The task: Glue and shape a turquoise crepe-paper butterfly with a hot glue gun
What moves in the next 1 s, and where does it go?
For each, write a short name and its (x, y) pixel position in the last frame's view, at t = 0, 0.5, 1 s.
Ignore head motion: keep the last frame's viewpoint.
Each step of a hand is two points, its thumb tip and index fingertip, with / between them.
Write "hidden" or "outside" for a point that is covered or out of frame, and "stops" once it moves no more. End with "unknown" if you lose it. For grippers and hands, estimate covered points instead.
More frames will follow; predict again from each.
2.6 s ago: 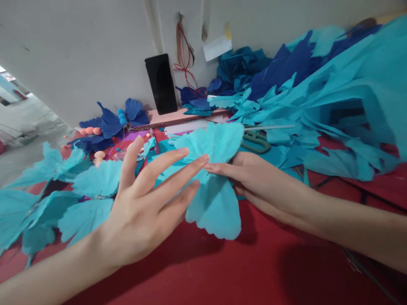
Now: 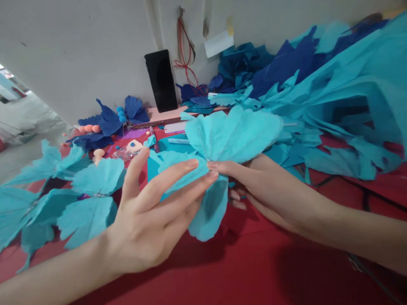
right hand: (203, 168)/(215, 171) (205, 164)/(215, 165) (204, 164)/(208, 166)

